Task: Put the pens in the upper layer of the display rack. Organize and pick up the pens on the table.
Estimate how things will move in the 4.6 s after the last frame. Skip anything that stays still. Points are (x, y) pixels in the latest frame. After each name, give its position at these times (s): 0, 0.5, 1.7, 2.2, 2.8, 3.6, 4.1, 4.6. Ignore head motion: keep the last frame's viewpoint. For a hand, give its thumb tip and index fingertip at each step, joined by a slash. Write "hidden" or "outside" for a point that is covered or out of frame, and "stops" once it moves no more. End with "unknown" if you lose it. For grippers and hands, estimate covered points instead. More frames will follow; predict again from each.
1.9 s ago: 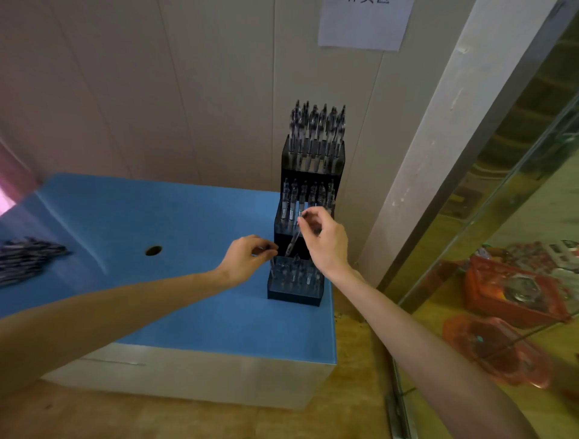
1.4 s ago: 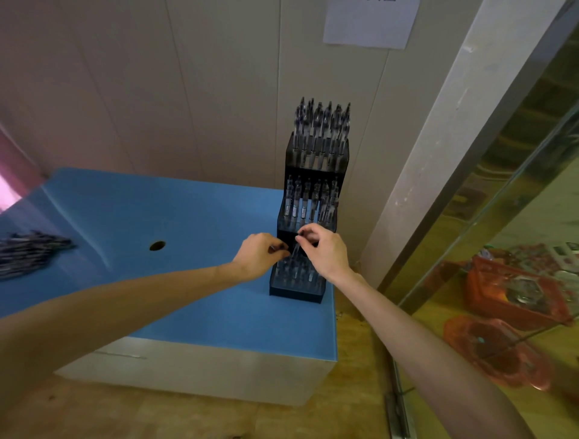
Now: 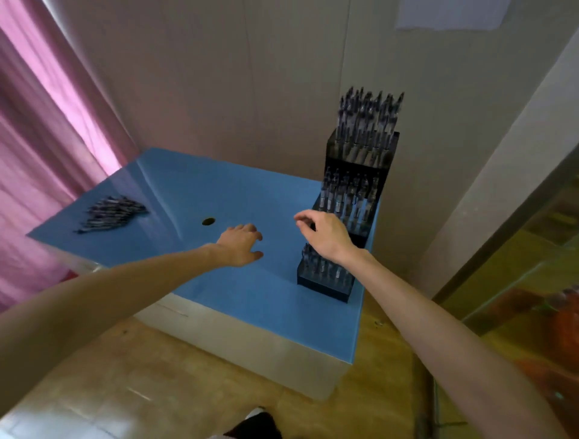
bunch of black gel pens: hidden hidden (119, 203) (119, 203) (127, 200) (137, 193) (142, 193) (148, 195)
left hand: (262, 253)/(260, 236) (182, 224)/(170, 202) (67, 208)/(68, 198) (95, 198)/(100, 194) (107, 194)/(113, 193) (114, 191)/(122, 188) (113, 202)/(125, 197) (114, 204)/(123, 203)
right hand: (299, 221)/(294, 217) (228, 225)/(240, 197) (110, 198)/(121, 191) (123, 197)/(135, 201) (126, 200)/(136, 200) (129, 195)/(139, 190) (136, 196)/(145, 191) (142, 198)/(152, 192)

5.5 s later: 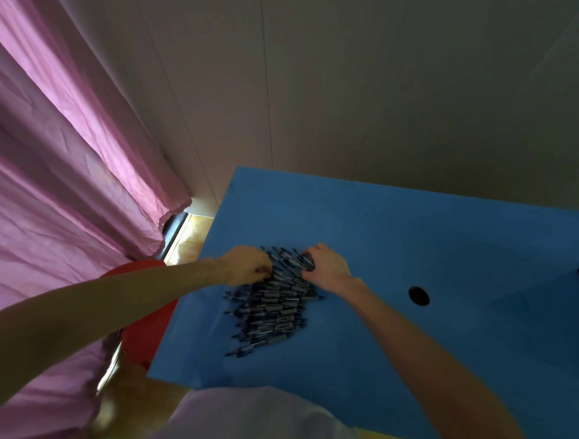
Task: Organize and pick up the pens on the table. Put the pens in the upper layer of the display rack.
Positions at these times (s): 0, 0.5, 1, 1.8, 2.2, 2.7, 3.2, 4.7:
bunch of black gel pens: (283, 276) (290, 273) (293, 266) (294, 265) (295, 265) (310, 258) (318, 249) outside
bunch of black gel pens: (299, 260) (305, 254) (317, 248) (322, 260) (325, 258) (337, 258) (358, 259) outside
left hand: (268, 273)/(265, 273) (280, 277)/(287, 258) (274, 255)/(294, 246) (282, 264)/(289, 245) (287, 250)/(266, 241) (318, 254)/(301, 246) (319, 249)/(311, 245) outside
right hand: (300, 271)/(303, 253) (306, 266)/(313, 258) (317, 261)/(325, 255) (311, 247)/(311, 241) (313, 252)/(338, 245) (335, 247)/(343, 252) (354, 248)/(360, 254) outside

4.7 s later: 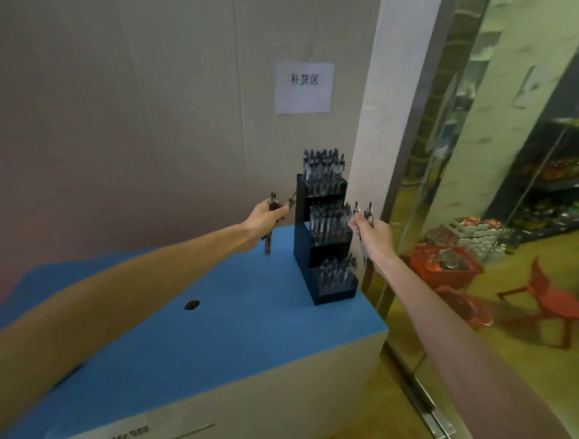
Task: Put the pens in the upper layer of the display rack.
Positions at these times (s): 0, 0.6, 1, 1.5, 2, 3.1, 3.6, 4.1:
bunch of black gel pens: (271, 224) (318, 184) (317, 159) (313, 126) (313, 123) (303, 134) (298, 121) (316, 153)
bunch of black gel pens: (365, 232) (402, 198) (383, 162) (376, 130) (362, 119) (358, 113) (359, 119) (361, 148)
left hand: (286, 208)/(283, 213) (340, 173)/(335, 175) (329, 142)/(332, 151) (325, 113)/(318, 114) (325, 113)/(320, 115) (321, 134)/(317, 137) (313, 110)/(307, 118) (329, 152)/(319, 160)
right hand: (358, 212)/(351, 227) (389, 180)/(389, 194) (374, 146)/(372, 148) (365, 118)/(365, 125) (352, 107)/(355, 118) (347, 104)/(346, 107) (346, 109)/(345, 116) (348, 144)/(347, 149)

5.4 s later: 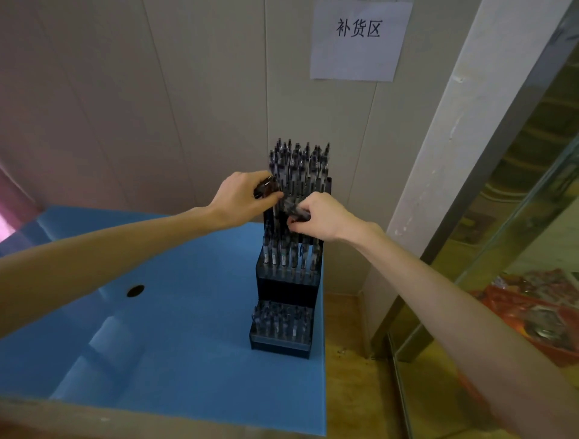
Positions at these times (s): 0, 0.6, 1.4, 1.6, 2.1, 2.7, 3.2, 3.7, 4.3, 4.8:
bunch of black gel pens: (265, 189) (267, 173) (280, 204) (280, 206) (280, 215) (281, 216) (277, 201) (266, 192) (246, 208) (259, 199)
bunch of black gel pens: (299, 215) (335, 203) (336, 192) (346, 191) (341, 202) (325, 213) (351, 194) (319, 212) (306, 201) (319, 204)
left hand: (279, 193)/(266, 197) (282, 177)/(271, 182) (293, 207)/(276, 215) (291, 208)/(274, 215) (292, 213)/(271, 222) (293, 215)/(273, 225) (291, 196)/(271, 214) (277, 180)/(273, 198) (265, 184)/(266, 204) (278, 190)/(273, 211)
right hand: (289, 225)/(294, 229) (324, 176)/(316, 191) (321, 185)/(321, 196) (325, 183)/(325, 180) (319, 197)/(319, 193) (305, 213)/(305, 211) (332, 184)/(332, 181) (304, 212)/(309, 219) (296, 206)/(308, 216) (306, 210)/(318, 219)

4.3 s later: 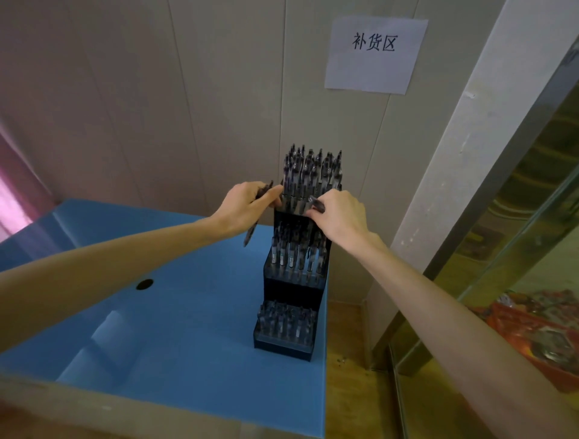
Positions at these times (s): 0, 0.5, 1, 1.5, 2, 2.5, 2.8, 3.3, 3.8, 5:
bunch of black gel pens: (259, 208) (272, 201) (265, 216) (264, 253) (261, 282) (261, 279) (260, 278) (263, 281) (264, 284) (265, 287)
bunch of black gel pens: (317, 205) (329, 209) (321, 224) (338, 213) (308, 277) (307, 287) (309, 290) (302, 301) stops
left hand: (278, 186)/(278, 206) (291, 193)/(284, 213) (280, 208)/(278, 226) (277, 249)/(260, 258) (272, 282)/(254, 289) (273, 279)/(258, 283) (272, 278)/(257, 286) (275, 281)/(261, 282) (273, 285)/(261, 291) (272, 289)/(256, 302)
right hand: (307, 209)/(318, 219) (316, 214)/(328, 223) (316, 221)/(324, 232) (324, 205)/(333, 222) (308, 250)/(304, 260) (297, 283)/(298, 279) (300, 287)/(301, 281) (295, 298)/(292, 295) (295, 292)/(299, 304) (285, 294)/(302, 307)

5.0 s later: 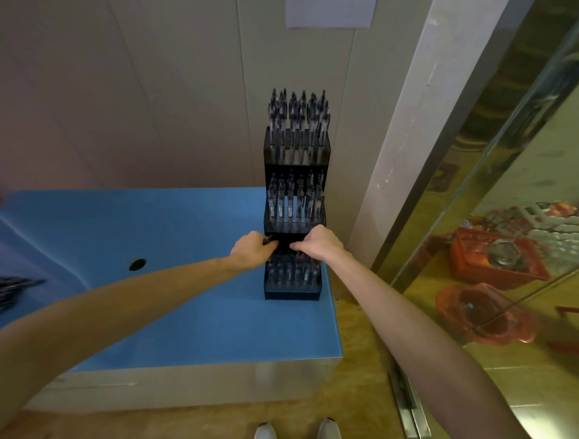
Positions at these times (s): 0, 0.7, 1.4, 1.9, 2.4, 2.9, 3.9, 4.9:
bunch of black gel pens: (267, 241) (272, 241) (264, 235) (277, 222) (285, 234) (288, 246) (288, 251) hidden
bunch of black gel pens: (301, 250) (302, 248) (308, 246) (312, 251) (314, 251) (314, 252) (316, 258) hidden
left hand: (274, 242)/(261, 256) (278, 239)/(261, 253) (275, 237)/(254, 245) (276, 199)/(288, 207) (290, 229)/(290, 219) (292, 243)/(292, 234) (289, 248)/(291, 242) (284, 234)/(280, 250)
right hand: (288, 244)/(304, 253) (297, 244)/(307, 255) (297, 241)/(307, 254) (304, 239)/(309, 250) (309, 241)/(310, 251) (312, 242)/(312, 250) (316, 248)/(314, 253) (313, 225)/(322, 244)

